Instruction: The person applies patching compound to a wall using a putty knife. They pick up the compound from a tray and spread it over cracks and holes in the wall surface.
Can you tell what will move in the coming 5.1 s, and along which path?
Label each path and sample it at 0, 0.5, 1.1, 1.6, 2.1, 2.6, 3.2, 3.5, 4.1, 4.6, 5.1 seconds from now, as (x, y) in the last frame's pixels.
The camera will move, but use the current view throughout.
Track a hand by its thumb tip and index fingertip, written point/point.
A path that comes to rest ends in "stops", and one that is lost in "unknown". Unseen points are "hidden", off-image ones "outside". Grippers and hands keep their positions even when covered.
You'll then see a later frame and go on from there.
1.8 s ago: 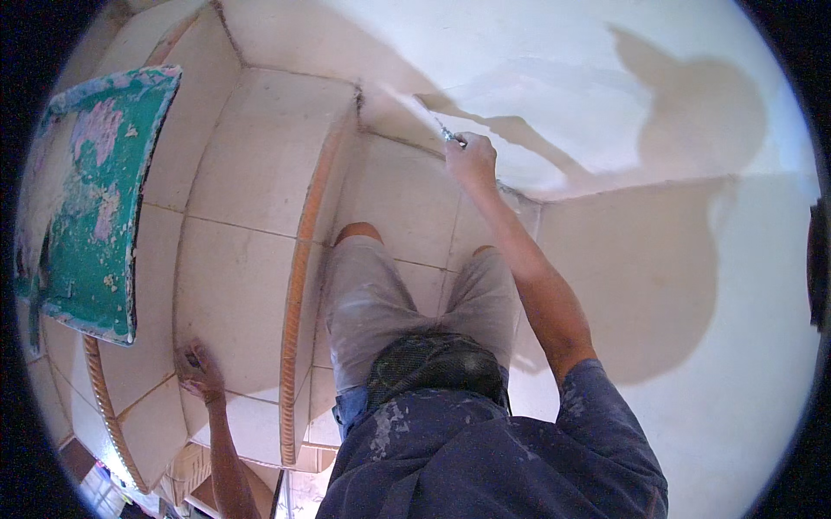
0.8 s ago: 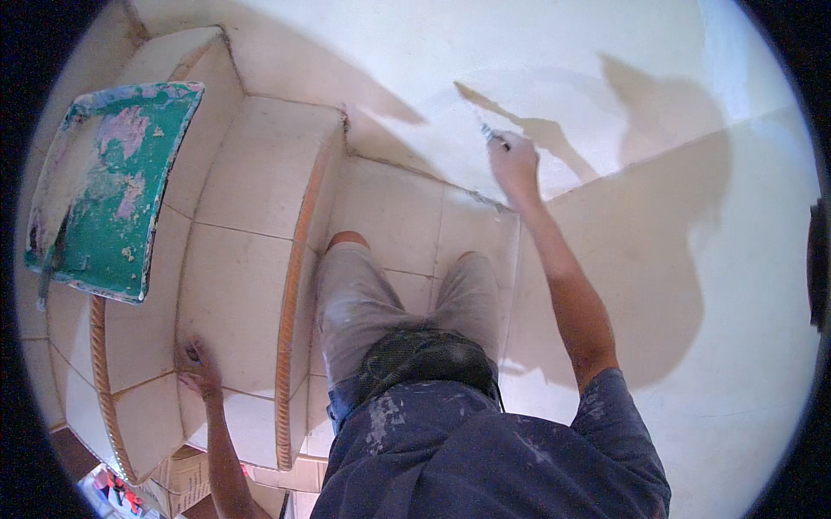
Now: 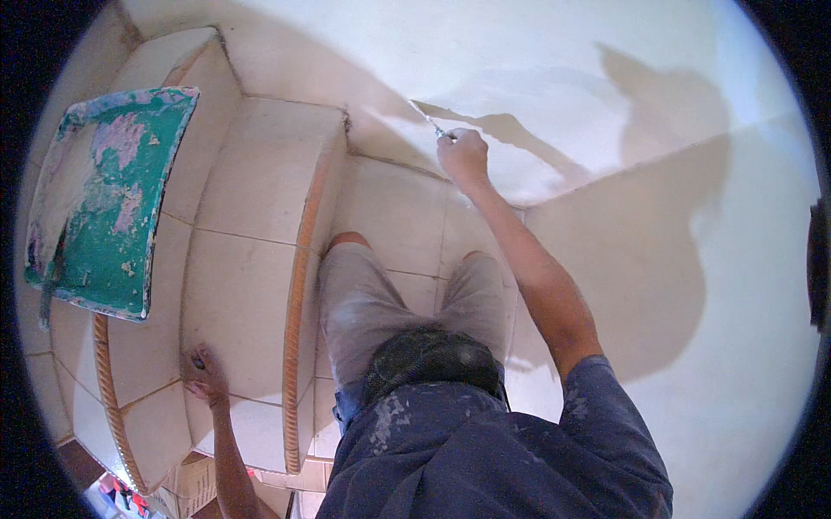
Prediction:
putty knife with dark handle: (435, 126) (502, 114) (447, 145) (513, 125) (514, 116) (446, 174) (413, 142) (428, 163) (410, 155) (401, 170) (473, 218)
left hand: (202, 347)/(194, 352) (200, 347)/(190, 351) (201, 343)/(196, 354) (201, 342)/(187, 341) (204, 341)/(200, 352) (203, 341)/(200, 353) (205, 353)/(199, 359) (204, 357)/(200, 363) (204, 352)/(205, 368) (191, 360)/(188, 365) (197, 354)/(172, 348)
right hand: (442, 136)/(448, 144) (511, 130)/(510, 130) (454, 157)/(457, 160) (526, 138)/(524, 142) (529, 129)/(527, 128) (461, 196)/(464, 181) (431, 153)/(430, 152) (439, 179)/(439, 182) (420, 170)/(422, 174) (409, 184)/(408, 180) (475, 244)/(475, 239)

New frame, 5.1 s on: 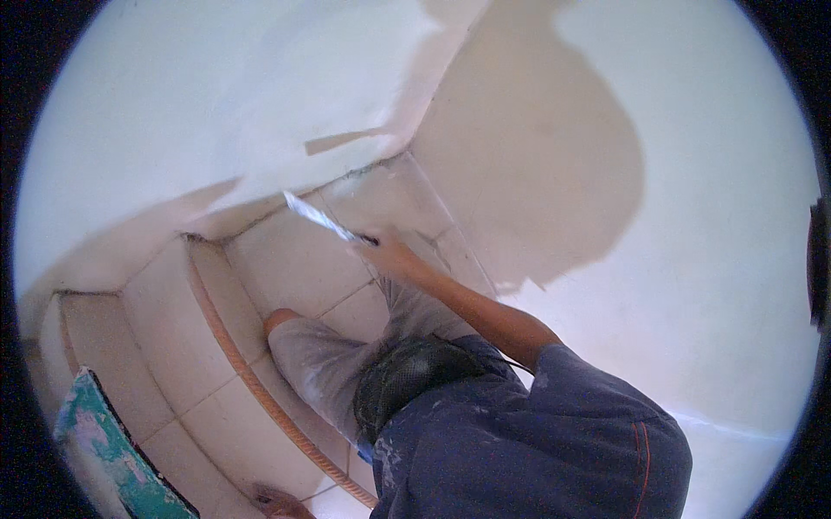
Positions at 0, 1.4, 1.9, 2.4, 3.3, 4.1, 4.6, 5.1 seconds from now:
putty knife with dark handle: (331, 224) (367, 241) (377, 255) (348, 307) (218, 412) (175, 386) (154, 327) (182, 323)
green tray of patching compound: (110, 461) (118, 487) (170, 443) (230, 395) (225, 367) (195, 363) stops
left hand: (261, 485)/(245, 495) (172, 511)/(161, 507) (240, 513)/(212, 491) (241, 455)/(247, 440) (247, 428)/(247, 419) (176, 481)/(164, 469) (141, 458)/(123, 448) (146, 458)/(119, 448)
right hand: (351, 247)/(351, 239) (394, 266)/(392, 273) (399, 285)/(397, 292) (368, 348)/(361, 331) (246, 441)/(250, 438) (194, 407)/(198, 406) (175, 341)/(177, 320) (199, 336)/(194, 324)

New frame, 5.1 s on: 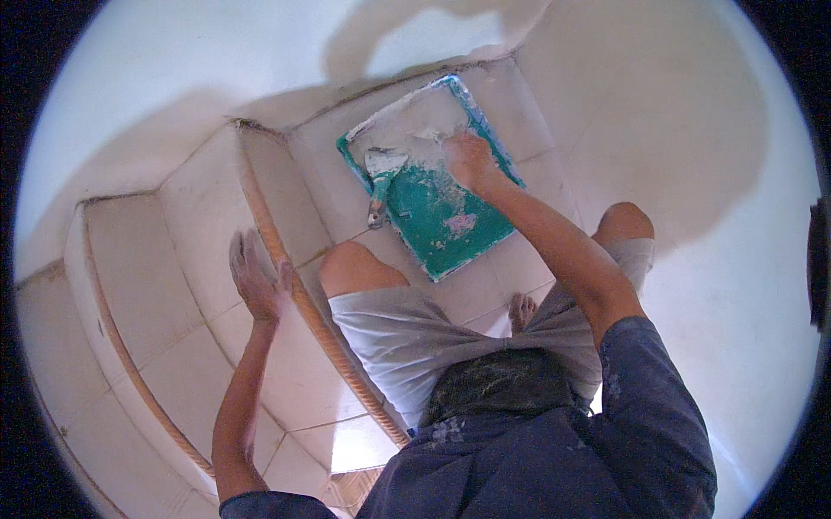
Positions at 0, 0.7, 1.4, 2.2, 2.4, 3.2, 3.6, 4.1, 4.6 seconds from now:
putty knife with dark handle: (435, 136) (481, 138) (548, 162) (597, 110) (580, 120) (574, 147) (595, 139) (557, 175) (548, 174)
left hand: (284, 257)/(250, 233) (273, 259)/(253, 241) (283, 203)/(258, 180) (281, 206)/(258, 183) (280, 207)/(256, 184) stops
right hand: (451, 154)/(446, 144) (501, 161)/(496, 160) (539, 181)/(531, 189) (596, 141)/(602, 151) (583, 154)/(589, 153) (577, 163)/(589, 167) (598, 135)/(613, 146) (545, 176)/(543, 178) (542, 171)/(540, 172)

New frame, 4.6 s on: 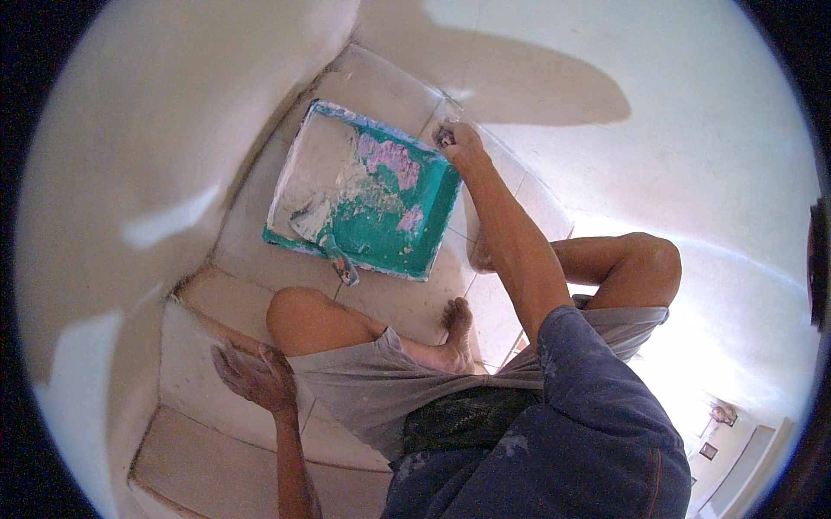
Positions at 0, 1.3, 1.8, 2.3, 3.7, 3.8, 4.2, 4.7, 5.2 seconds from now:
putty knife with dark handle: (449, 121) (404, 158) (378, 172) (379, 173) (347, 205) (345, 205) (334, 200) (343, 187) (368, 164)
right hand: (443, 122)/(441, 123) (411, 177)/(416, 162) (385, 189)/(390, 174) (383, 188)/(391, 177) (356, 205)/(355, 213) (357, 206)/(352, 215) (341, 202)/(322, 209) (354, 206)/(359, 216) (368, 183)/(372, 163)

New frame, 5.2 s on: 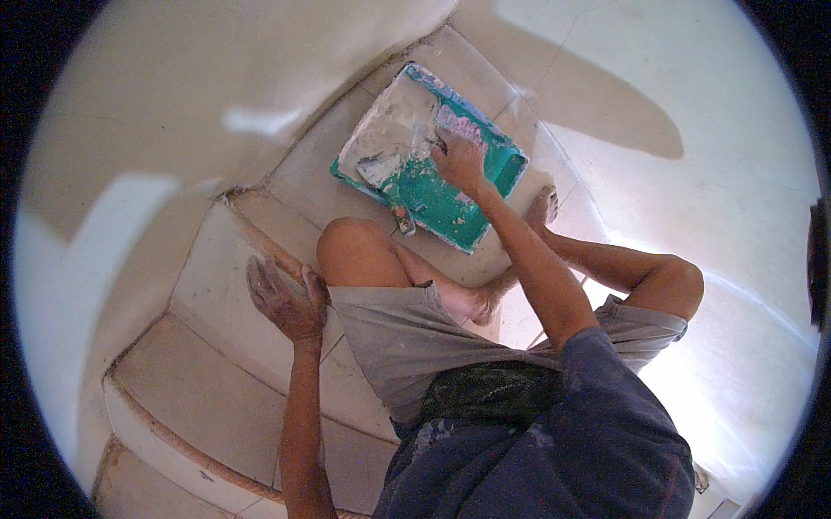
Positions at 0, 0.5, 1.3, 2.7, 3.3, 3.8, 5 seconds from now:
putty knife with dark handle: (435, 132) (427, 127) (524, 132) (514, 123) (514, 112) (526, 110) (531, 112)
right hand: (431, 148)/(438, 132) (435, 144)/(441, 132) (522, 135)/(520, 138) (513, 124)/(510, 127) (515, 109)/(506, 108) (522, 107)/(516, 107) (530, 111)/(526, 114)

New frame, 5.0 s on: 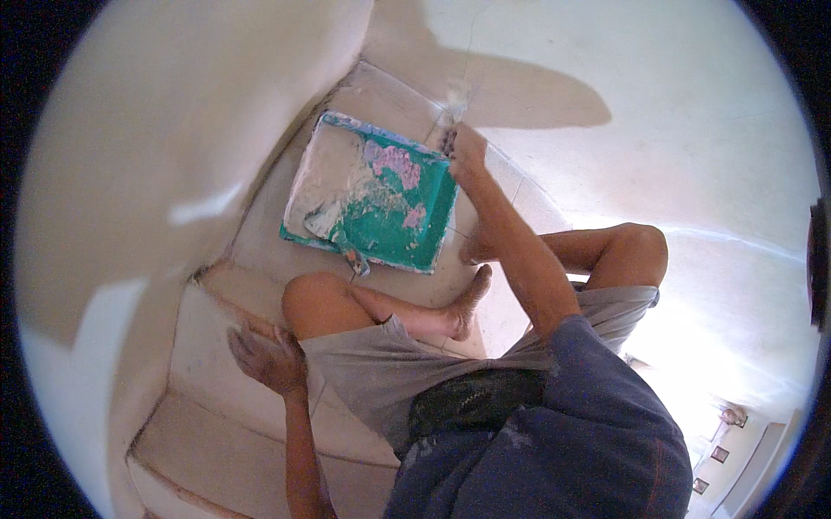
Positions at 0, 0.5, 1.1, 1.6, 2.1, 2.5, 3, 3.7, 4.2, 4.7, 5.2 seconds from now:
putty knife with dark handle: (452, 126) (440, 136) (443, 116) (472, 70) (449, 119) (444, 133) (435, 121) (478, 30) (456, 108) (447, 117) (448, 85)
right hand: (451, 125)/(447, 128) (436, 138)/(432, 140) (436, 112)/(436, 112) (488, 36)/(478, 42) (445, 130)/(441, 131) (437, 138)/(435, 139) (426, 120)/(423, 120) (496, 13)/(482, 15) (449, 123)/(442, 122) (436, 121)/(432, 121) (432, 91)/(431, 91)

